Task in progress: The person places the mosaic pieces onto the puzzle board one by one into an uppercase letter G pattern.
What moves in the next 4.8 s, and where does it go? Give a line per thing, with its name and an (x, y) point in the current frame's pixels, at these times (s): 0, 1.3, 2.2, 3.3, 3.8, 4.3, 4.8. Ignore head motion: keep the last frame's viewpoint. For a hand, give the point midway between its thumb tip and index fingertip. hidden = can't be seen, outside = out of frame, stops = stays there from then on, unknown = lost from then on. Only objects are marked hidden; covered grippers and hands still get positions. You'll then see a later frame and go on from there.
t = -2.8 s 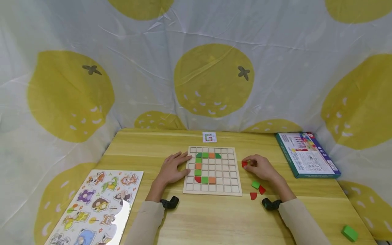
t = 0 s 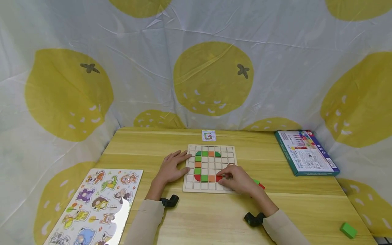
light green square mosaic piece: (257, 182) (257, 182) (255, 182) (247, 172) (233, 168) (224, 170) (219, 172)
right hand: (214, 180) (240, 174) (252, 184) (245, 173) (231, 170) (221, 172) (217, 174)

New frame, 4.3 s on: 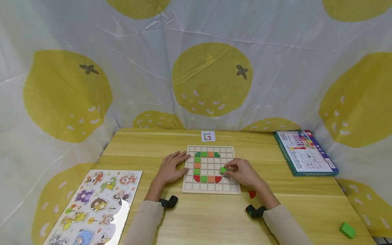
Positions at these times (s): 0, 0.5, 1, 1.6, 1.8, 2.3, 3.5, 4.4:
red quarter-circle mosaic piece: (261, 187) (261, 187) (261, 187) (261, 187) (261, 187) (261, 187) (257, 180) (251, 176)
right hand: (220, 172) (216, 174) (215, 173) (225, 172) (231, 171) (245, 176) (255, 183) (247, 178)

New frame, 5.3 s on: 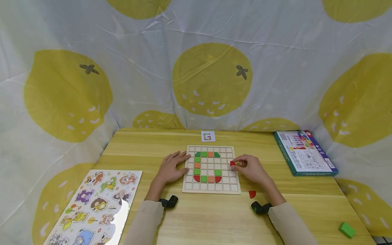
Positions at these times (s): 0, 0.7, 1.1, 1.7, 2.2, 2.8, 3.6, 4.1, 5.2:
red quarter-circle mosaic piece: (233, 163) (221, 163) (217, 165) stops
red quarter-circle mosaic piece: (252, 195) (252, 195) (252, 195) (252, 195) (252, 195) (252, 195) (252, 194) (250, 183) (245, 172)
right hand: (228, 166) (216, 165) (213, 167) (212, 166) (221, 167) (237, 173) (251, 189) (250, 183) (242, 175)

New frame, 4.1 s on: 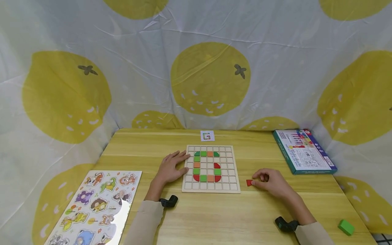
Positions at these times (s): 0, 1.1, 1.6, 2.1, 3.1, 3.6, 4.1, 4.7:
red quarter-circle mosaic piece: (249, 182) (244, 171) (244, 171) (245, 170) (238, 166) (226, 164) (215, 164) (210, 164)
right hand: (249, 181) (241, 174) (240, 174) (243, 172) (235, 169) (224, 166) (212, 165) (206, 166)

